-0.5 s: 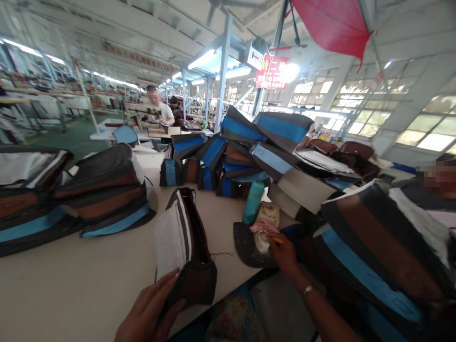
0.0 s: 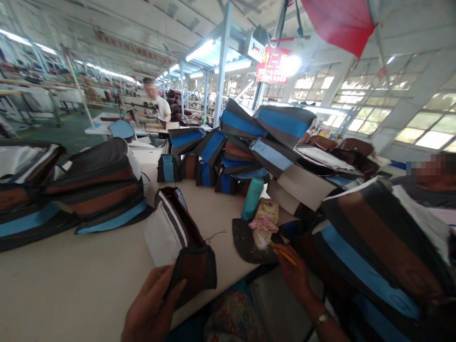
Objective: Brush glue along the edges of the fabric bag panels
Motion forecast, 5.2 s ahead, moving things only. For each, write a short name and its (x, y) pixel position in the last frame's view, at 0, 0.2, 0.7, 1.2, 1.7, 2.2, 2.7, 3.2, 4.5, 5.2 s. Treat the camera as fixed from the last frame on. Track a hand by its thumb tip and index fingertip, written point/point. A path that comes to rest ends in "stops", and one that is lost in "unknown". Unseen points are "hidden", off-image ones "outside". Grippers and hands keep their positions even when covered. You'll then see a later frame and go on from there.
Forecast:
yellow-handled glue brush: (281, 252) (283, 244) (300, 251) (269, 271) (264, 268) (258, 285) (261, 283) (246, 272) (234, 288) (216, 304)
dark fabric bag with brown and blue ends and patterned lining: (181, 242) (188, 239) (192, 247) (188, 249) (190, 247) (190, 248) (184, 248) (187, 254) (174, 280) (169, 302)
left hand: (185, 285)/(188, 272) (192, 272)/(198, 263) (208, 261)/(214, 264) (201, 259)/(209, 252) (197, 260)/(203, 248) (200, 262)/(207, 254) (203, 276)/(211, 265) (211, 294)/(219, 277) (132, 308)/(139, 283) (155, 291)/(167, 286)
right hand: (277, 251)/(274, 246) (281, 240)/(278, 241) (290, 248)/(287, 241) (262, 270)/(255, 262) (256, 270)/(248, 261) (250, 282)/(243, 272) (250, 278)/(240, 275) (239, 273)/(236, 283) (225, 284)/(225, 281) (190, 285)/(174, 286)

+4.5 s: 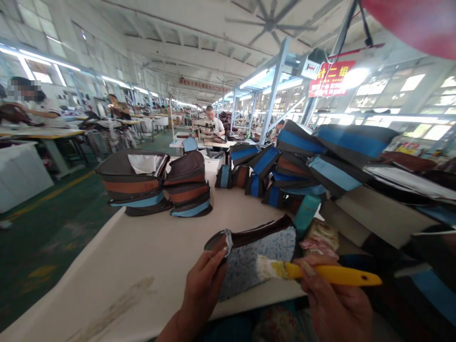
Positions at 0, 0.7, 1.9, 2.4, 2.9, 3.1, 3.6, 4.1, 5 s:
yellow-handled glue brush: (313, 273) (315, 265) (397, 294) (340, 272) (296, 242) (323, 249) (320, 249) (311, 254) (356, 273)
dark fabric bag with brown and blue ends and patterned lining: (253, 256) (261, 265) (243, 242) (245, 242) (254, 246) (254, 246) (258, 246) (261, 248) (263, 251)
left hand: (224, 266)/(229, 250) (249, 255)/(254, 256) (242, 195)/(244, 200) (236, 276)/(238, 257) (265, 266)/(265, 275) (264, 262)/(263, 271) (264, 261)/(259, 274) (275, 268)/(272, 280) (270, 265)/(272, 263)
right hand: (306, 267)/(303, 267) (289, 251)/(285, 244) (403, 295)/(392, 289) (338, 266)/(337, 266) (291, 233)/(290, 240) (306, 239)/(303, 243) (314, 238)/(310, 243) (303, 248)/(299, 253) (333, 262)/(332, 257)

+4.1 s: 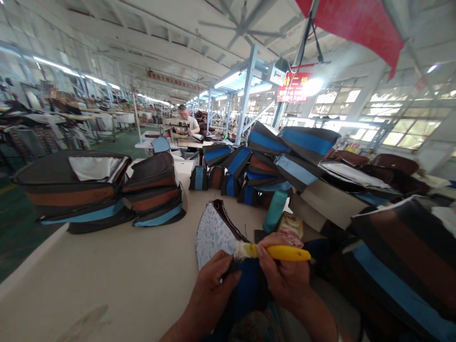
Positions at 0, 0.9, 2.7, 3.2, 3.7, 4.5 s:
yellow-handled glue brush: (271, 252) (307, 263) hidden hidden (297, 285) (257, 241)
dark fabric bag with brown and blue ends and patterned lining: (228, 253) (230, 256) (221, 267) (225, 287) (223, 303) (235, 290)
left hand: (242, 271)/(238, 284) (237, 269)/(239, 266) (226, 290)/(231, 281) (167, 261)/(164, 257) (174, 310)/(179, 290) (211, 284)/(215, 268)
right hand: (264, 247)/(261, 252) (290, 256)/(289, 252) unknown

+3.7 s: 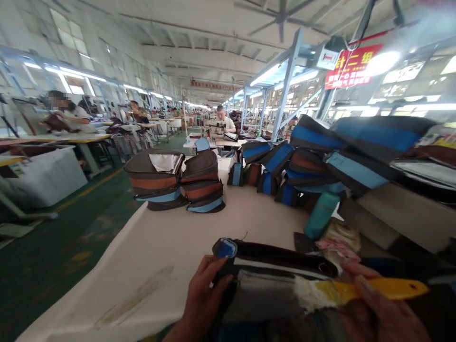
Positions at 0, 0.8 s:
yellow-handled glue brush: (360, 290) (311, 234)
dark fabric bag with brown and blue ends and patterned lining: (271, 285) (284, 276)
left hand: (228, 277)/(231, 263) (261, 265)/(262, 252)
right hand: (344, 288)/(351, 279) (309, 220)/(306, 229)

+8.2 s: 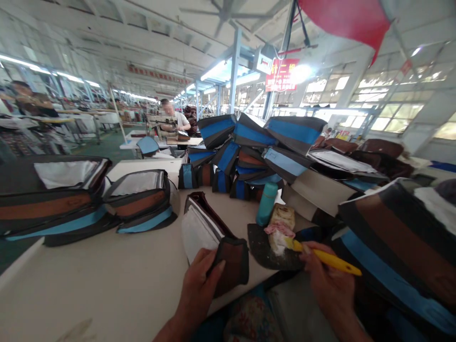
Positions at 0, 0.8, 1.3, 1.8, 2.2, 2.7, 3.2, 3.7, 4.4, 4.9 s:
yellow-handled glue brush: (319, 256) (275, 289) (266, 275) (305, 273) (318, 283) (301, 265) (311, 273) (277, 260) (297, 254) (285, 265)
dark fabric bag with brown stripe and white lining: (212, 242) (219, 247) (220, 247) (224, 251) (225, 250) (221, 250) (222, 250) (223, 250) (221, 251) (200, 270)
left hand: (224, 264)/(229, 253) (242, 268)/(246, 259) (240, 268)/(245, 263) (240, 270)/(245, 264) (237, 267)/(242, 261) (231, 267)/(237, 261) (247, 285)/(252, 274) (253, 290)/(255, 294) (239, 290)/(245, 277) (152, 300)/(146, 298)
right hand: (309, 252)/(306, 246) (266, 281)/(260, 272) (262, 272)/(256, 267) (286, 263)/(281, 258) (298, 269)/(294, 261) (290, 264)/(285, 258) (290, 265)/(285, 265) (273, 263)/(271, 269) (283, 252)/(281, 259) (281, 263)/(278, 267)

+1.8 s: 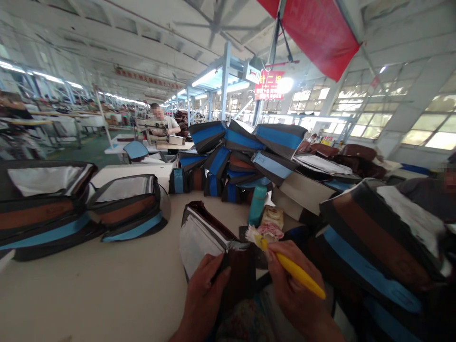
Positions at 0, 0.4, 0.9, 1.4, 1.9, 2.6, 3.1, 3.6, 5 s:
yellow-handled glue brush: (286, 263) (297, 271) (283, 257) (291, 263) (263, 255) (279, 246) (270, 258) (256, 267) (246, 250)
dark fabric bag with brown stripe and white lining: (215, 252) (216, 250) (212, 251) (213, 251) (214, 252) (212, 252) (191, 272) (190, 268) (179, 272)
left hand: (230, 268)/(235, 263) (227, 265)/(232, 260) (222, 266)/(227, 260) (237, 282)/(242, 272) (243, 288)/(245, 291) (229, 288)/(235, 274) (142, 305)/(135, 304) (175, 305)/(182, 286) (132, 289)/(152, 282)
right hand: (270, 256)/(266, 251) (281, 262)/(278, 254) (274, 258)/(269, 252) (274, 257)/(269, 258) (260, 258)/(258, 264) (267, 247)/(266, 253) (266, 256)/(264, 261) (248, 264)/(245, 267) (238, 247)/(240, 240)

